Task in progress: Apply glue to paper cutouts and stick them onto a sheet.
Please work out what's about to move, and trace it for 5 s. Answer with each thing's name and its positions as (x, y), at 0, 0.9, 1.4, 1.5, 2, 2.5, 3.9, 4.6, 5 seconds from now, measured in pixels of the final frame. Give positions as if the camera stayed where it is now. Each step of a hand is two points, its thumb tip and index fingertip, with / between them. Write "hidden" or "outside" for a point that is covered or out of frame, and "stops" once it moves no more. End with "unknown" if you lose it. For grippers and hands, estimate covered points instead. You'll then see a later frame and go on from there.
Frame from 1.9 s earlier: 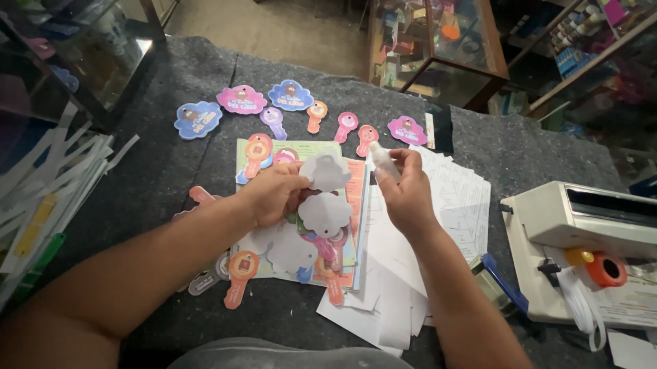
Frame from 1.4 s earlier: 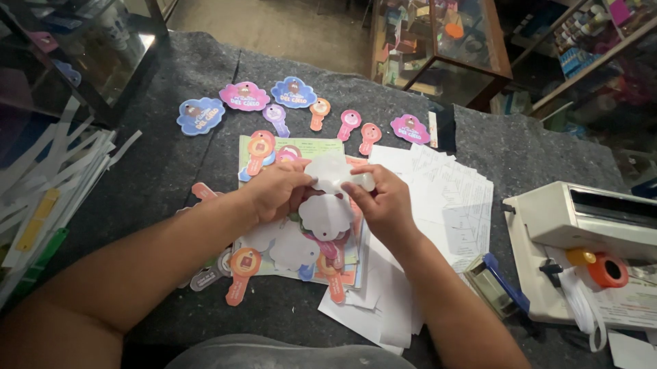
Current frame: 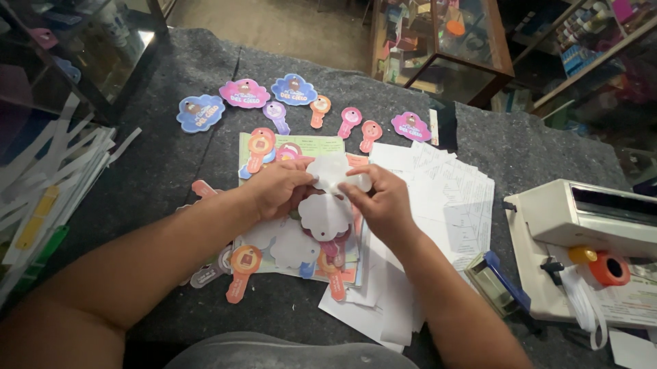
small white glue bottle: (355, 183) (381, 170) (377, 170) (376, 169) (365, 174) (350, 182) (361, 178) (356, 185) (389, 170)
blue cloud paper cutout: (327, 194) (331, 193) (332, 202) (332, 206) (334, 210) (335, 209) (336, 202) (338, 192) (334, 190)
left hand: (315, 180)/(326, 165) (316, 182)/(330, 166) (319, 192)/(334, 182) (323, 194)/(337, 184) (323, 199)/(339, 182) (327, 203)/(344, 184) (326, 203)/(340, 183) (319, 187)/(340, 175) (310, 181)/(332, 169)
right hand: (342, 184)/(348, 174) (370, 167)/(375, 167) (368, 167)/(372, 165) (367, 167)/(372, 162) (355, 172)/(362, 162) (341, 182)/(346, 167) (347, 176)/(352, 165) (343, 184)/(349, 172) (380, 169)/(381, 164)

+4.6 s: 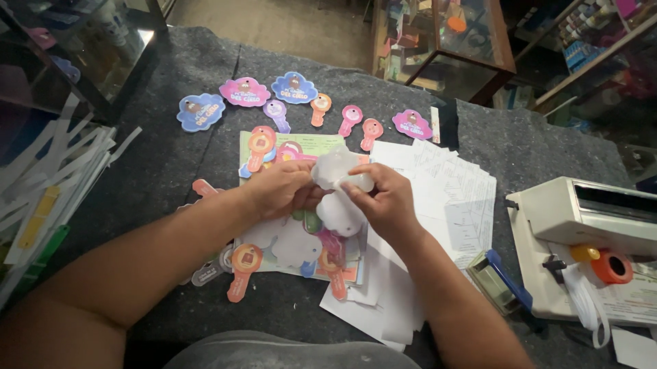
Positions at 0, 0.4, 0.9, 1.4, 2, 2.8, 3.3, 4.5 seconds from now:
small white glue bottle: (356, 183) (389, 168) (348, 185) (364, 175) (404, 161) (396, 162) (392, 155) (386, 178)
blue cloud paper cutout: (338, 191) (335, 188) (337, 201) (341, 197) (333, 171) (329, 197) (331, 202) (337, 186)
left hand: (319, 185)/(340, 174) (310, 180)/(332, 167) (324, 198)/(340, 186) (323, 187)/(338, 174) (308, 170)/(324, 150) (298, 178)/(327, 173) (321, 194)/(329, 156) (316, 183)/(322, 169)
right hand: (343, 183)/(349, 171) (380, 167)/(382, 162) (336, 186)/(343, 172) (351, 175)/(360, 160) (428, 153)/(401, 149) (422, 152)/(394, 154) (387, 170)/(393, 152) (354, 183)/(373, 179)

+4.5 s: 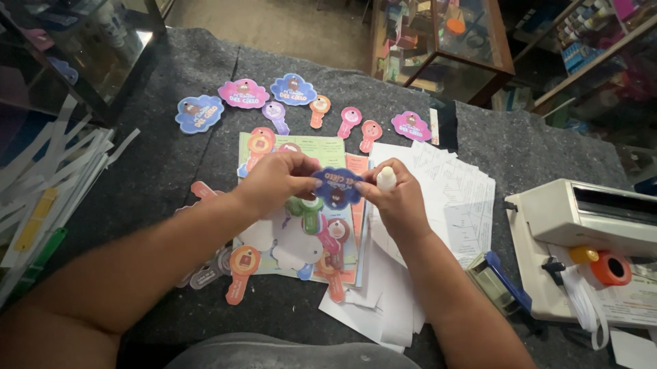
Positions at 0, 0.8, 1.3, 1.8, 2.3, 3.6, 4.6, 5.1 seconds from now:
blue cloud paper cutout: (337, 188) (337, 176) (332, 173) (339, 166) (339, 166) (334, 164) (206, 123) (206, 123)
left hand: (316, 184)/(322, 171) (324, 182)/(324, 179) (328, 195)/(329, 186) (330, 190)/(329, 194) (331, 190)/(331, 191) (318, 170)/(318, 180) (253, 201)/(237, 177) (272, 250)/(268, 198)

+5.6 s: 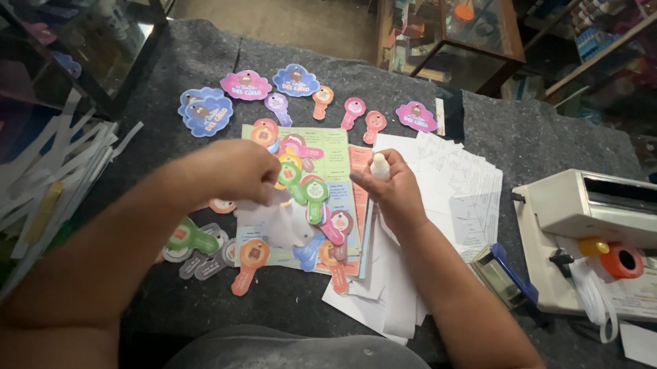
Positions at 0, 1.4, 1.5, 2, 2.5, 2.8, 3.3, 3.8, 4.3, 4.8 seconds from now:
small white glue bottle: (380, 167) (371, 168) (368, 169) (367, 171) (389, 165) (390, 165) (387, 168) (389, 172) (380, 175) (360, 180)
pink cloud paper cutout: (275, 216) (332, 189) (333, 189) (332, 193) (331, 187) (329, 186) (327, 185) (323, 178) (324, 179) (327, 185)
left hand: (270, 200)/(265, 187) (309, 197)/(338, 162) (308, 198)/(338, 162) (309, 200)/(341, 164) (299, 193)/(334, 159) (293, 192)/(333, 157) (291, 191)/(330, 155) (287, 185)/(326, 147) (293, 187)/(328, 152) (294, 190)/(329, 159)
right hand: (352, 173)/(371, 165) (356, 165)/(366, 158) (354, 166)/(362, 159) (348, 165)/(359, 161) (370, 162)/(378, 164) (373, 160)/(381, 165) (369, 165)/(375, 169) (371, 169)/(380, 176) (362, 173)/(371, 176) (343, 178)/(351, 175)

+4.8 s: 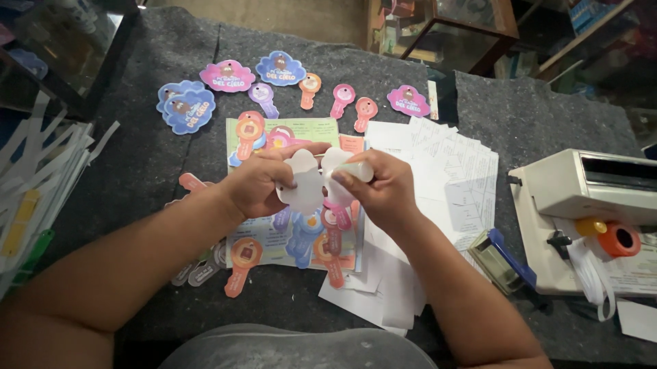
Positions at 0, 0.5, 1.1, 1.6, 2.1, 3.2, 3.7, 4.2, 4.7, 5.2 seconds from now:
small white glue bottle: (354, 172) (363, 174) (358, 177) (369, 173) (373, 171) (375, 159) (376, 161) (357, 168) (408, 133) (376, 144)
pink cloud paper cutout: (320, 179) (318, 170) (317, 168) (314, 165) (314, 165) (317, 171) (320, 175) (322, 185) (320, 171) (292, 178)
left hand: (287, 186)/(322, 150) (286, 179)/(316, 140) (289, 176)/(315, 134) (281, 173)/(317, 134) (281, 170)/(318, 133) (285, 173)/(314, 143) (292, 180)/(320, 145) (309, 188)/(334, 153) (298, 171)/(318, 140) (295, 153)/(327, 145)
right hand: (336, 170)/(346, 167) (345, 172)/(354, 175) (340, 178)/(349, 178) (350, 173)/(359, 173) (352, 169)/(361, 168) (360, 162)/(368, 159) (360, 162)/(370, 165) (339, 168)/(348, 158) (408, 132)/(407, 127) (365, 157)/(371, 133)

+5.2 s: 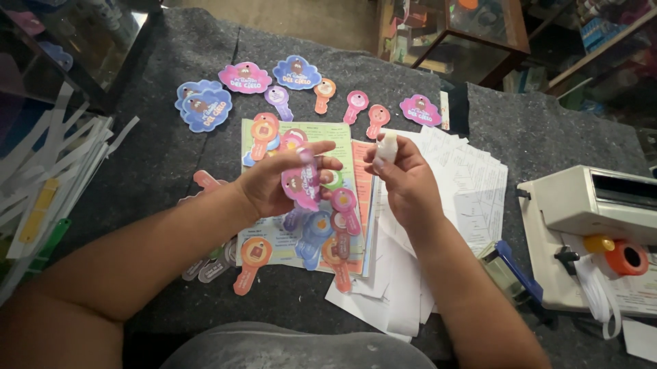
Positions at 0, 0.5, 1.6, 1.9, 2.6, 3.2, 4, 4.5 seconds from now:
small white glue bottle: (386, 150) (367, 184) (389, 169) (390, 169) (395, 166) (405, 162) (392, 166) (382, 171)
pink cloud paper cutout: (302, 179) (319, 204) (337, 190) (338, 189) (342, 185) (347, 172) (338, 165) (333, 188)
left hand: (307, 155)/(337, 149) (303, 212)/(340, 151) (334, 177)/(334, 170) (333, 175)/(334, 170) (329, 168)/(328, 170) (342, 194)/(340, 187) (333, 179)/(328, 172) (333, 173)/(337, 169)
right hand: (375, 162)/(382, 139) (328, 190)/(346, 181) (354, 172)/(372, 165) (354, 172)/(371, 166) (361, 168)/(376, 164) (370, 159)/(387, 157) (359, 168)/(376, 161) (349, 176)/(366, 167)

